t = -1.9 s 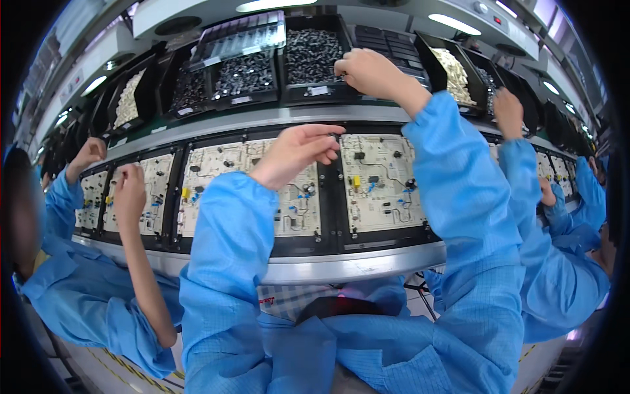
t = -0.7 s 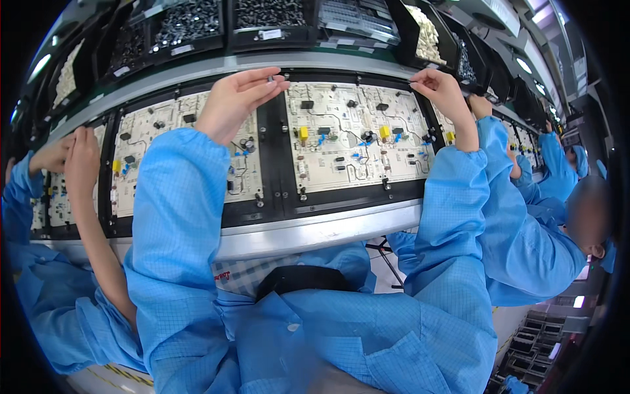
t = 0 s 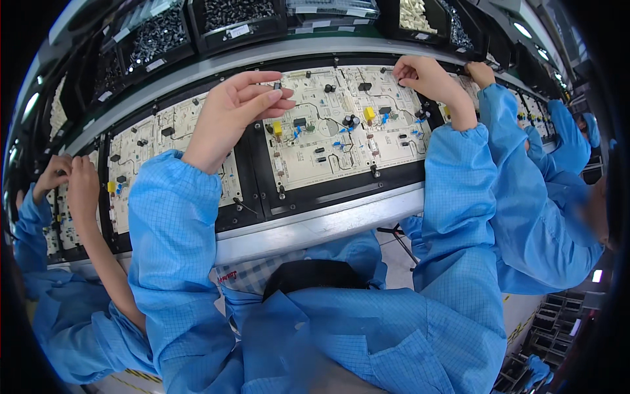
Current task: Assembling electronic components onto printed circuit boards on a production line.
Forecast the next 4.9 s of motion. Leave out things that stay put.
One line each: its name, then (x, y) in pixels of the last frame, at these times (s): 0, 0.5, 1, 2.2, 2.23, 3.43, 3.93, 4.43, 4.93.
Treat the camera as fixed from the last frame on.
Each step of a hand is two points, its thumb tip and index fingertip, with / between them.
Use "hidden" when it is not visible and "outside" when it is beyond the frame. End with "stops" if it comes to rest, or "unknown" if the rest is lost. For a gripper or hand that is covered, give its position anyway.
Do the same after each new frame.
black capacitor with silver top: (277, 86) (334, 130) hidden hidden hidden hidden hidden hidden hidden
small black capacitor: (398, 80) (397, 81) (392, 77) (403, 58) (403, 58) hidden hidden hidden hidden
black rectangular component: hidden hidden hidden hidden hidden hidden outside (439, 76) (435, 85)
left hand: (275, 89)/(280, 78) (330, 134)/(326, 127) (401, 156)/(397, 147) (409, 147)/(406, 143) (409, 146)/(407, 142) (398, 138)/(396, 134) (125, 59)/(124, 56) (125, 71)/(121, 67) (119, 68)/(115, 67)
right hand: (403, 81)/(397, 74) (401, 83)/(395, 73) (398, 80)/(393, 72) (408, 59)/(399, 50) (408, 58)/(400, 49) outside outside (441, 82)/(440, 74) (439, 89)/(436, 82)

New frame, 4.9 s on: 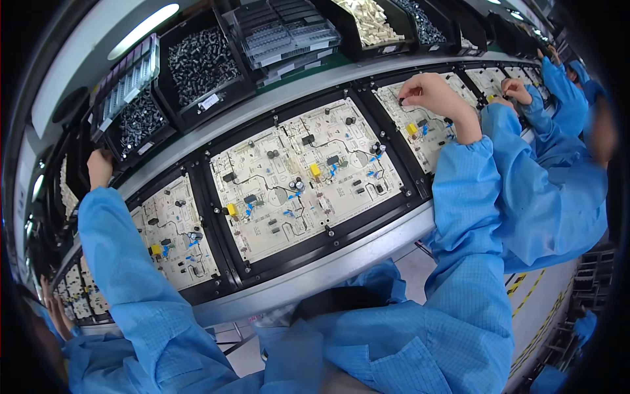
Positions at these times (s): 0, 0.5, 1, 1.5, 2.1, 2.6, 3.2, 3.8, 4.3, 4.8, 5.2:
black rectangular component: (402, 101) (394, 100) (385, 100) (393, 101) (391, 100) (388, 101) hidden hidden hidden hidden hidden
small dark capacitor: hidden hidden (126, 118) (253, 125) (298, 156) (304, 170) (289, 183) hidden hidden hidden hidden
left hand: (107, 154)/(104, 153) (92, 137)/(95, 138) (106, 111)/(108, 105) (248, 129)/(249, 123) (297, 165)/(296, 154) (300, 176)/(297, 166) (285, 187)/(283, 181) (271, 187)/(260, 164) (290, 184)/(277, 162) (369, 322)/(357, 320) (299, 293)/(288, 292)
right hand: (407, 105)/(402, 98) (400, 102)/(395, 96) (395, 105)/(389, 97) (401, 107)/(395, 100) (396, 101)/(393, 97) (394, 102)/(392, 97) (380, 111)/(377, 105) (349, 98)/(358, 89) (348, 94)/(352, 91) (373, 90)/(371, 91) (431, 240)/(433, 247)

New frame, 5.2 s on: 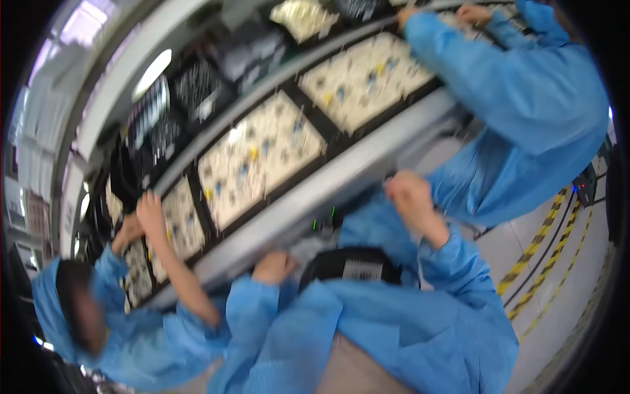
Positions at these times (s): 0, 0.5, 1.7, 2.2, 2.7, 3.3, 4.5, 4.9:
black bin of silver-topped capacitors: (160, 139) (160, 139) (160, 139) (160, 139) (160, 139) (160, 139) (180, 131) (178, 138)
left hand: (295, 264)/(287, 265) (324, 230)/(322, 237) (300, 255)/(297, 252) (163, 164)/(153, 164) (261, 110)/(256, 105) (183, 100)/(177, 105) (167, 145)/(152, 156) (161, 148)/(153, 151)
right hand: (383, 186)/(389, 194) (345, 216)/(353, 215) (310, 184)/(300, 179) (277, 51)/(281, 57) (278, 45)/(284, 50) (278, 42)/(290, 52) (277, 47)/(292, 49) (222, 74)/(226, 54)

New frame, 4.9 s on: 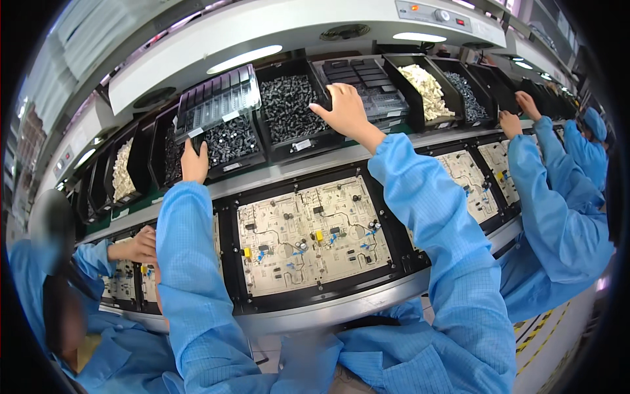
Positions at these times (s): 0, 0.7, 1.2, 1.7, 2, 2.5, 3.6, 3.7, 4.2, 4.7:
black bin of black capacitors: (291, 109) (304, 110) (313, 109) (316, 108) (324, 106) (339, 127) stops
black bin of silver-topped capacitors: (230, 142) (243, 139) (252, 138) (259, 137) (263, 133) (259, 129) stops
black bin of small dark capacitors: (172, 156) (172, 156) (172, 156) (172, 156) (172, 156) (199, 152) (229, 152) stops
clear plastic tray: (218, 102) (227, 100) (232, 101) (235, 98) (242, 101) hidden hidden hidden hidden hidden
black capacitor with silver top: hidden hidden hidden hidden hidden hidden hidden (394, 156) (454, 217) (446, 213)
left hand: (206, 141)/(193, 137) (215, 140)/(203, 135) (223, 138)/(211, 134) (230, 138)/(216, 131) (234, 133)/(219, 127) (221, 149)/(219, 138) (204, 144)/(197, 143) (208, 140)/(199, 139) (366, 193)/(361, 189) (428, 193)/(421, 188)
right hand: (317, 104)/(331, 84) (334, 100)/(341, 87) (343, 98)/(348, 86) (349, 97)/(354, 83) (353, 93)/(358, 80) (271, 137)/(270, 134) (330, 136)/(331, 131) (397, 158)/(396, 152) (458, 221)/(457, 217) (454, 218)/(450, 212)

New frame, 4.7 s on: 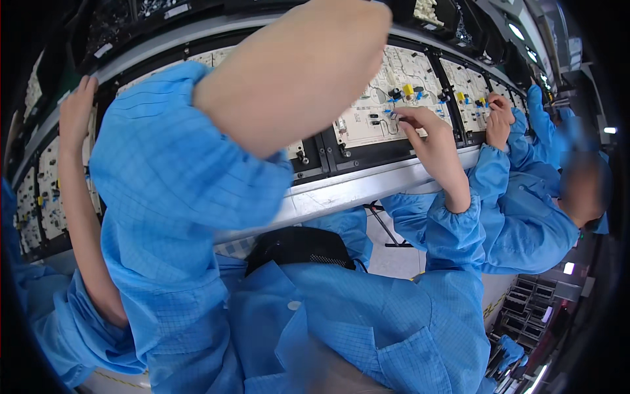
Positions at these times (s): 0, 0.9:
left hand: (379, 58)/(368, 49) (316, 170)/(326, 154)

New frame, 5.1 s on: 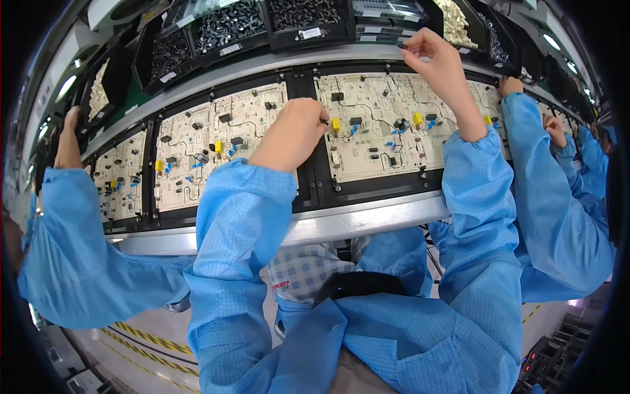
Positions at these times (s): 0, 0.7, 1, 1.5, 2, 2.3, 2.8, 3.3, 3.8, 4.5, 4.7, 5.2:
small black capacitor: (403, 46) (401, 66) (380, 87) (379, 91) stops
black rectangular component: hidden hidden hidden hidden hidden hidden hidden hidden outside (398, 4) (411, 80) (406, 93)
left hand: (323, 128)/(322, 121) (320, 127)/(320, 125) (321, 128)/(319, 121) (321, 129)/(319, 119) (320, 127)/(320, 119) (316, 126)/(317, 119) (321, 125)/(320, 122) (305, 121)/(304, 109) (285, 105)/(287, 100) (198, 56)/(195, 58) (195, 56)/(193, 58) (194, 49)/(192, 51)
right hand: (402, 50)/(409, 47) (403, 67)/(400, 59) (383, 88)/(379, 81) (381, 90)/(375, 82) (382, 89)/(376, 84) (379, 81)/(375, 73) outside outside outside (402, 2)/outside (420, 78)/(418, 72) (411, 92)/(409, 88)

